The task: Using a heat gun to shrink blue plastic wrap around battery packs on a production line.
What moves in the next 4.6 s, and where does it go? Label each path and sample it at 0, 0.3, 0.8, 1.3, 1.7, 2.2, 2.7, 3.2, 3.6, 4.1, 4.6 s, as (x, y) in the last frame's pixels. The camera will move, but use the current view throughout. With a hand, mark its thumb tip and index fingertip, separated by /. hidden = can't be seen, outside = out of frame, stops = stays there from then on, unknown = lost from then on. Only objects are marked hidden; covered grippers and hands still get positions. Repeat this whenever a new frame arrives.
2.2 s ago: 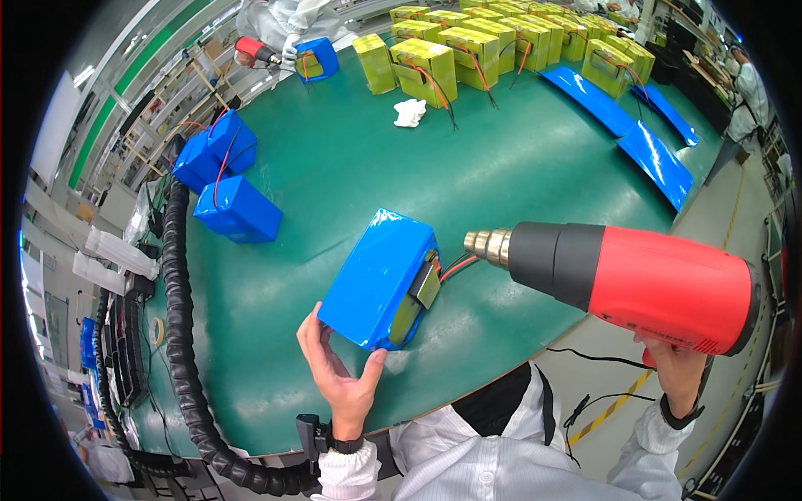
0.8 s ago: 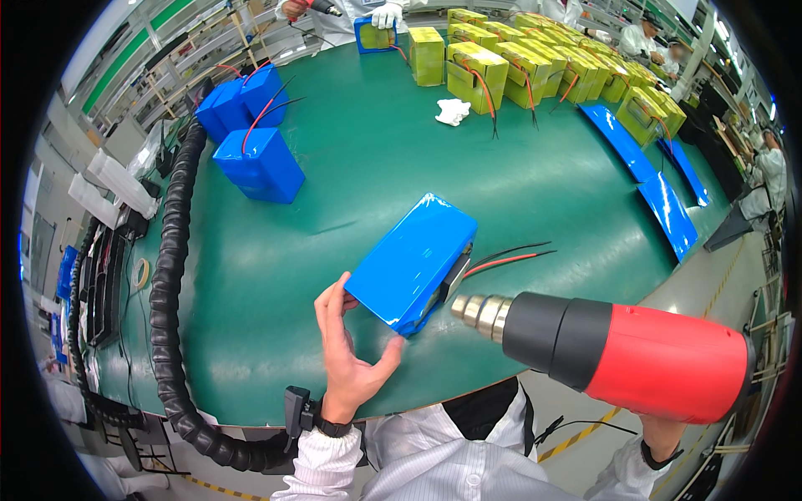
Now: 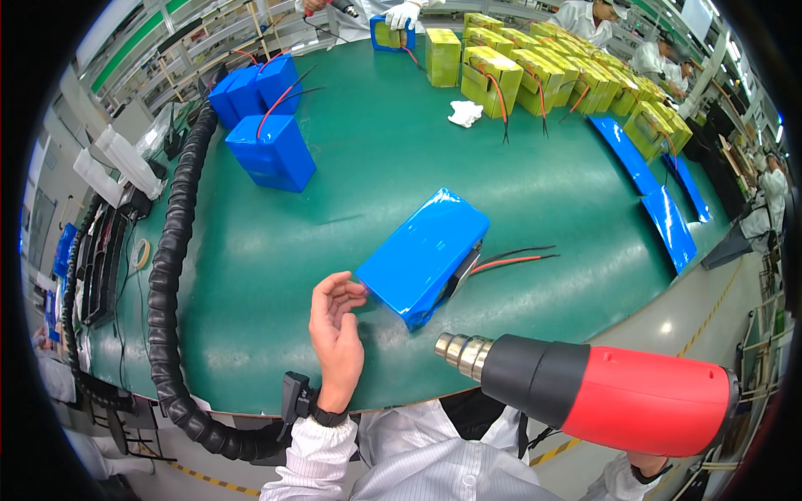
red and black heat gun: (608, 395) (593, 403) (566, 411) (549, 418) (531, 415) (532, 408) (526, 400) (531, 383) (541, 361) (554, 354) (528, 379)
battery pack in blue shrink wrap: (424, 259) (424, 259) (424, 259) (424, 259) (424, 259) (420, 264) (380, 243) stops
left hand: (350, 315)/(349, 275) (337, 318)/(335, 280) (307, 320)/(298, 293) (316, 311)/(307, 280) (321, 309)/(309, 271) (383, 301)/(359, 256) (308, 240)/(307, 215) (313, 242)/(308, 217) (316, 251)/(304, 218) stops
right hand: (627, 401)/(642, 377) (619, 409)/(635, 383) (569, 427)/(589, 397) (543, 438)/(560, 410) (535, 444)/(551, 420) (530, 444)/(546, 420) (530, 431)/(534, 408) (544, 417)/(550, 397) (549, 410)/(564, 387) (554, 403)/(562, 389) (546, 423)/(549, 401)

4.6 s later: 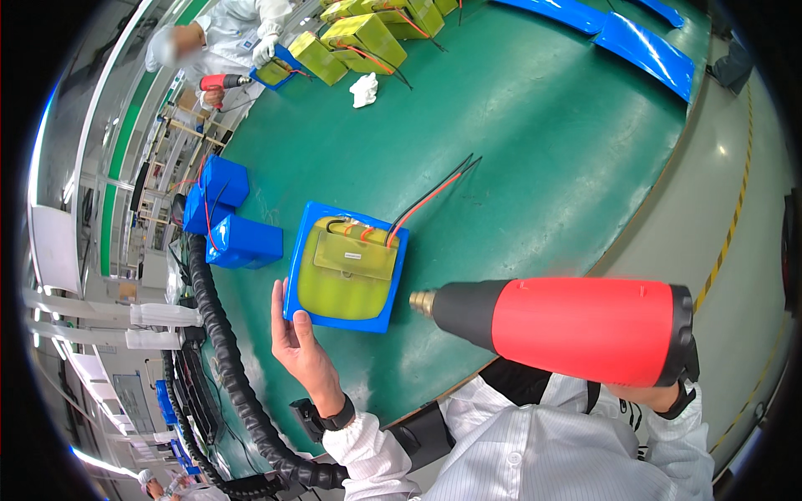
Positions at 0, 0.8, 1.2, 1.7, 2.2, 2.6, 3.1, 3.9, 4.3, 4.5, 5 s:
red and black heat gun: (558, 326) (560, 328) (567, 298) (562, 326) (552, 351) (551, 350) (588, 340) (582, 337) (579, 343) (596, 330) (665, 239)
left hand: (295, 308)/(276, 285) (301, 311)/(282, 288) (298, 309)/(281, 285) (301, 311)/(283, 285) (293, 317)/(287, 282) (317, 316)/(300, 283) (347, 325)/(314, 287) (300, 336)/(295, 304) (306, 330)/(301, 296) (325, 333)/(303, 297) (347, 325)/(281, 276)
right hand: (597, 369)/(590, 344) (598, 360)/(590, 338) (593, 355)/(595, 321) (596, 356)/(591, 330) (598, 373)/(596, 341) (596, 369)/(593, 338) (622, 379)/(621, 353) (621, 379)/(625, 348) (621, 375)/(627, 348) (621, 372)/(625, 345) (671, 309)/(665, 289)

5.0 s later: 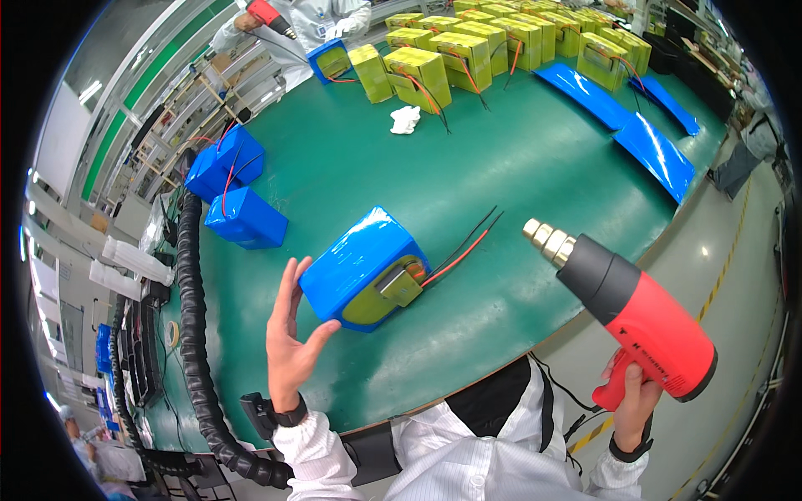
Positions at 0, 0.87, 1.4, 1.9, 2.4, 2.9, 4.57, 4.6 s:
red and black heat gun: (633, 307) (648, 303) (560, 327) (548, 335) (555, 342) (559, 343) (632, 270) (643, 247)
battery pack in blue shrink wrap: (366, 271) (357, 265) (357, 265) (357, 265) (357, 265) (357, 265) (374, 284) (377, 282)
left hand: (342, 324)/(292, 259) (439, 326)/(445, 310) (362, 333)/(372, 320) (360, 337)/(370, 321) (363, 336)/(373, 319) (367, 335)/(375, 319) (404, 338)/(336, 309) (404, 338)/(336, 309)
right hand: (630, 363)/(627, 349) (652, 351)/(642, 340) (567, 370)/(569, 352) (551, 383)/(563, 359) (564, 386)/(567, 371) (570, 386)/(580, 362) (648, 341)/(655, 319) (659, 325)/(665, 301)

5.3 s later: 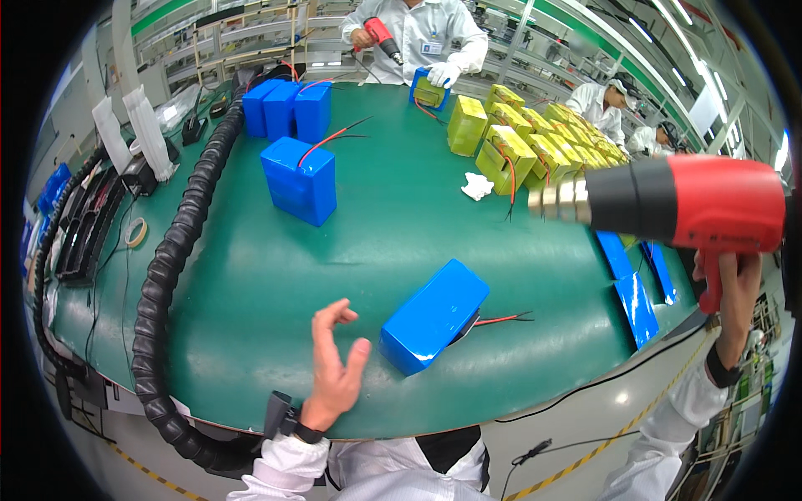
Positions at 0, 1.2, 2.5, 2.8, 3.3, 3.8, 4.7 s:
red and black heat gun: (683, 203) (635, 279) (618, 229) (610, 229) (610, 200) (600, 193) (590, 188)
right hand: (721, 243)/(715, 231) (678, 324)/(696, 263) (668, 261)/(685, 199) (659, 256)/(675, 207) (657, 236)/(670, 182) (649, 231)/(662, 181) (638, 218)/(649, 183)

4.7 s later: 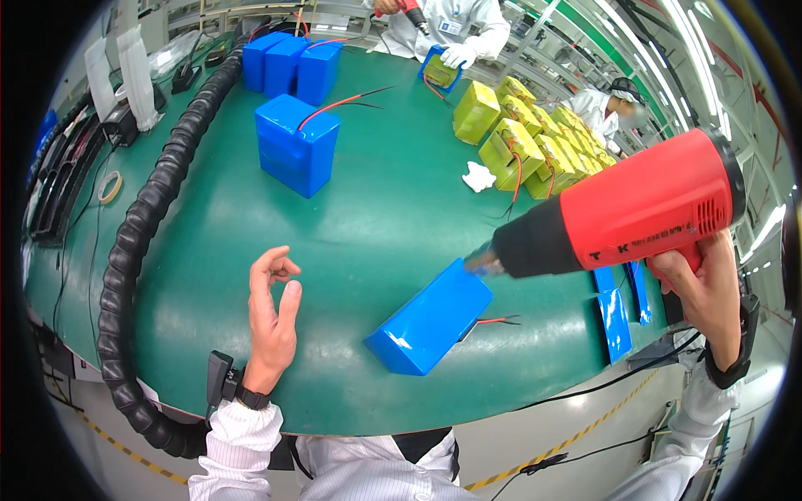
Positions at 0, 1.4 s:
red and black heat gun: (614, 213) (595, 358)
battery pack in blue shrink wrap: (430, 318) (426, 280)
left hand: (292, 284)/(284, 249) (405, 313)/(446, 299)
right hand: (657, 256)/(668, 222) (607, 390)/(579, 390)

